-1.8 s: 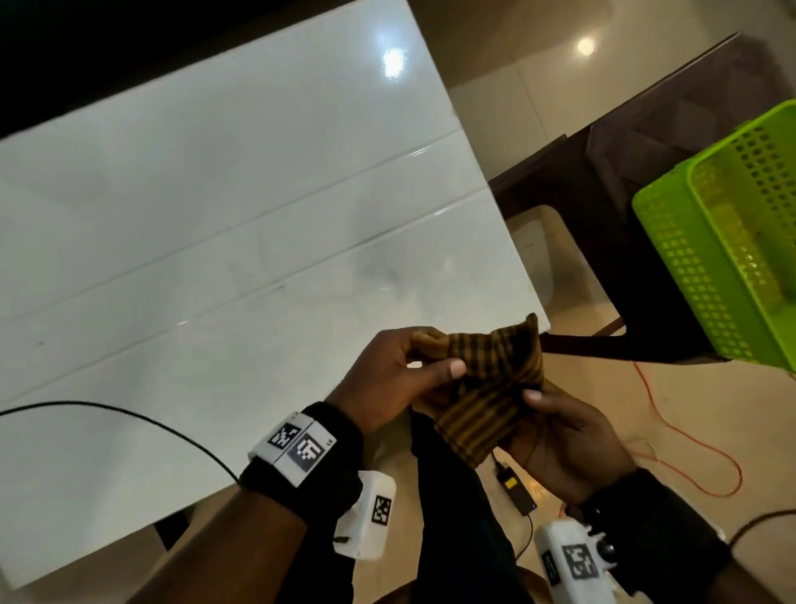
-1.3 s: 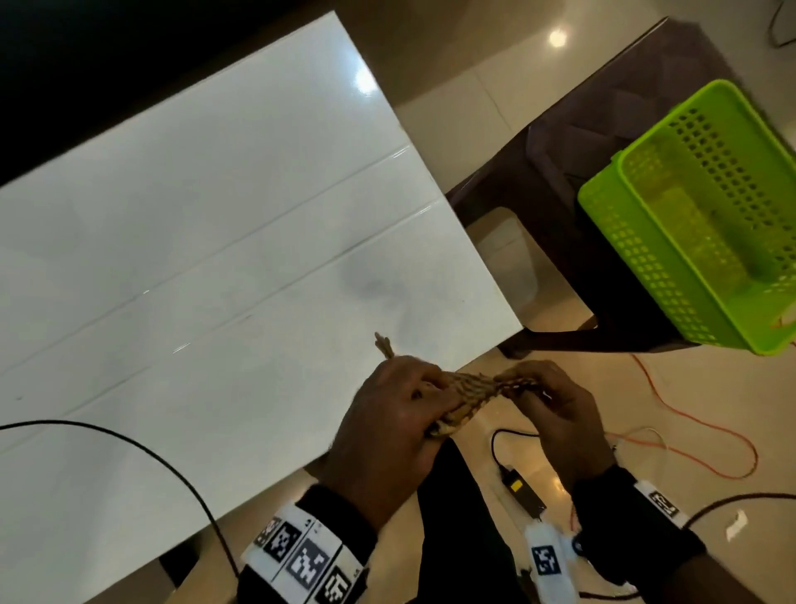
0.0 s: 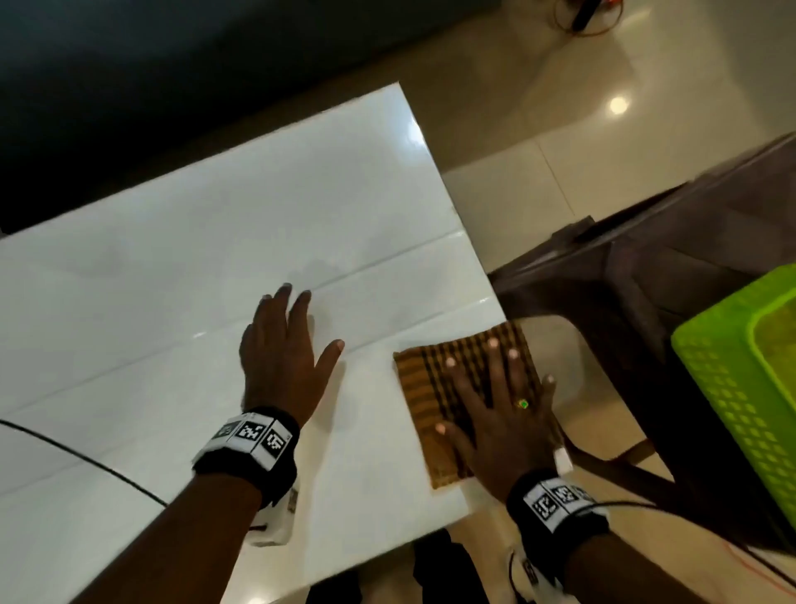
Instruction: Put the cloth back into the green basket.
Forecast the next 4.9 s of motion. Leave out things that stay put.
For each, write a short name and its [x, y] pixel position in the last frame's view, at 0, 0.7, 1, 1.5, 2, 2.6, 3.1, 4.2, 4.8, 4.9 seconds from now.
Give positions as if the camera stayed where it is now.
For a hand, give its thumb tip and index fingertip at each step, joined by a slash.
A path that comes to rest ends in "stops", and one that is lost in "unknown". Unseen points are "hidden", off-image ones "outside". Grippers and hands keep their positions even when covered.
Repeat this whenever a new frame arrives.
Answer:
brown checkered cloth: [473, 402] [364, 127] [359, 135] [446, 348] [461, 463] [331, 203] [278, 204] [341, 472] [219, 184] [210, 193]
left hand: [336, 341]/[302, 298] [247, 308]/[213, 286] [251, 304]/[215, 280] [257, 311]/[210, 277] [256, 307]/[210, 272] [254, 307]/[216, 278] [252, 303]/[209, 270] [123, 395]/[91, 360] [111, 389]/[88, 353] [111, 389]/[90, 354]
right hand: [440, 423]/[457, 362] [330, 141]/[341, 93] [322, 141]/[329, 91] [410, 376]/[421, 312] [422, 495]/[440, 434] [288, 222]/[301, 166] [238, 233]/[243, 176] [289, 497]/[317, 430] [168, 203]/[189, 148] [155, 205]/[176, 151]

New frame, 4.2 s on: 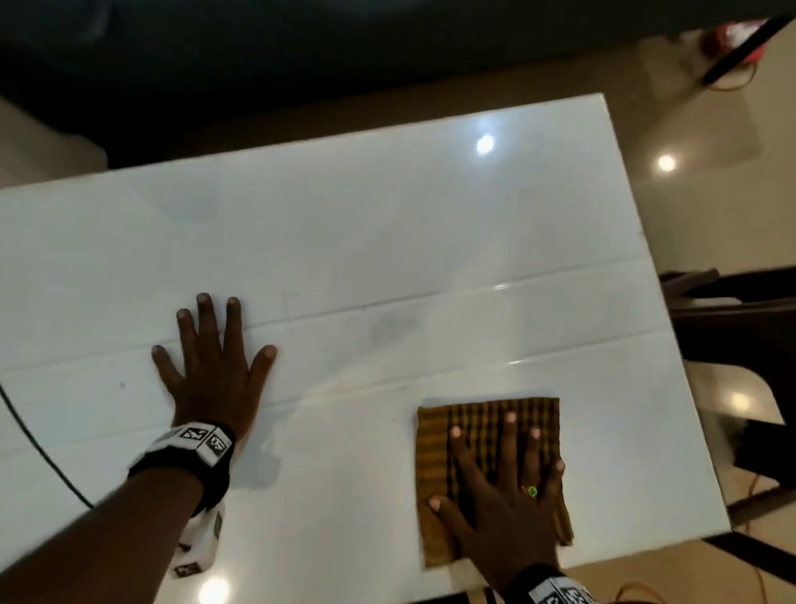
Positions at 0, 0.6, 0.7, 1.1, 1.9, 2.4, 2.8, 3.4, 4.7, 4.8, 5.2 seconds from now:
brown checkered cloth: [491, 479] [403, 152] [390, 159] [345, 256] [398, 541] [329, 365] [291, 175] [224, 275] [153, 320] [148, 255] [70, 215]
left hand: [268, 351]/[235, 307] [266, 343]/[233, 300] [266, 343]/[234, 301] [276, 350]/[229, 297] [277, 349]/[234, 295] [168, 352]/[123, 309] [105, 349]/[71, 314] [138, 354]/[83, 310] [59, 405]/[33, 371] [63, 405]/[40, 374] [75, 411]/[47, 376]
right hand: [432, 496]/[459, 430] [348, 161]/[377, 108] [334, 160]/[362, 109] [299, 287]/[304, 223] [342, 587]/[370, 510] [277, 391]/[296, 322] [235, 190]/[263, 136] [171, 300]/[187, 237] [91, 341]/[128, 278] [85, 273]/[127, 215] outside/[41, 168]

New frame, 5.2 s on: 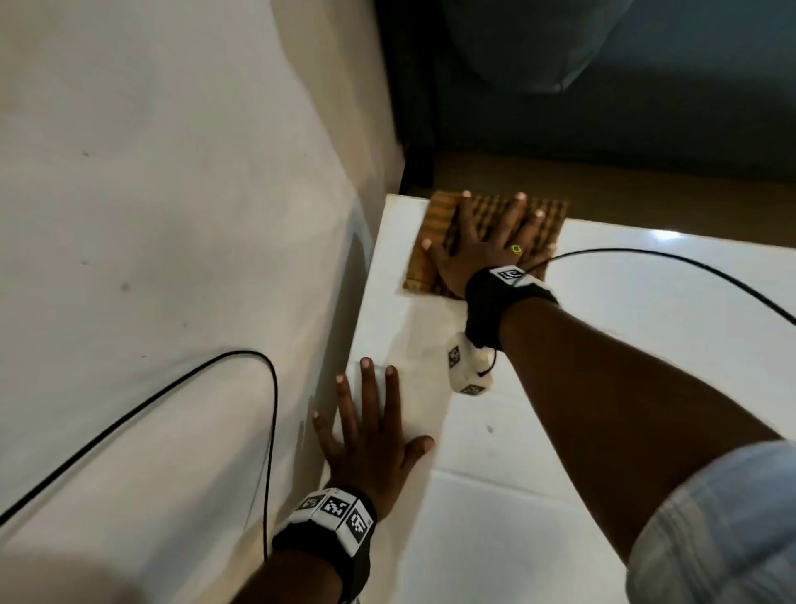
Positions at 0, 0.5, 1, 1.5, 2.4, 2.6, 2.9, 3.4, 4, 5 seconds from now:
brown checkered cloth: [483, 247] [490, 438] outside [395, 434] [427, 227] [422, 234] [392, 291] [323, 603] outside hidden
left hand: [430, 437]/[390, 382] [405, 415]/[391, 367] [344, 424]/[325, 394] [336, 419]/[317, 383] [350, 465]/[313, 418] [341, 491]/[315, 438] [353, 551]/[299, 500] outside outside unknown
right hand: [426, 240]/[472, 196] [429, 448]/[463, 386] outside [319, 445]/[351, 384] [400, 199]/[414, 177] [375, 260]/[397, 206] [344, 331]/[335, 293] outside outside unknown

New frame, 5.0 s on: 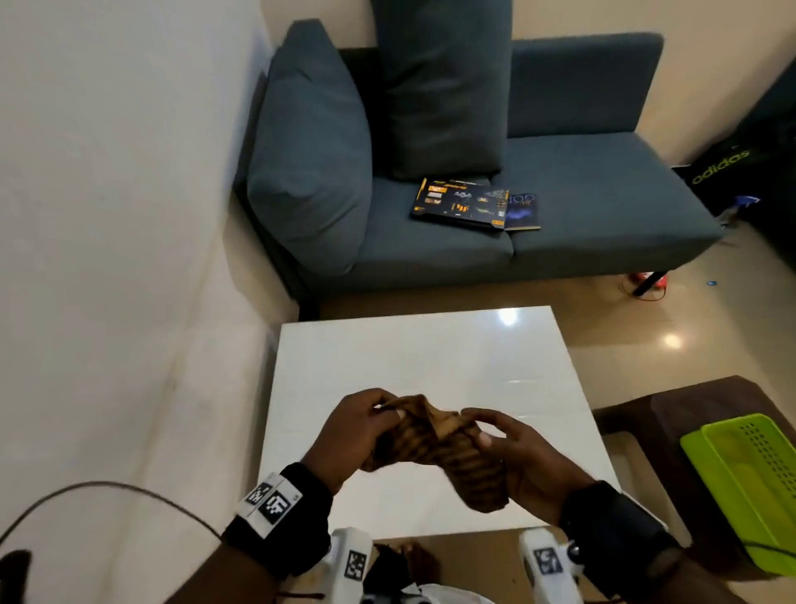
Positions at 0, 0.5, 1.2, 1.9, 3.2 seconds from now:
brown checkered cloth: [438, 443] [449, 394] [403, 394] [450, 393] outside
left hand: [400, 411]/[404, 420] [398, 368]/[417, 370] [345, 371]/[353, 369] [400, 382]/[397, 359] [770, 446]/[762, 445]
right hand: [473, 447]/[458, 419] [533, 384]/[492, 377] [451, 406]/[457, 356] [505, 381]/[503, 389] outside

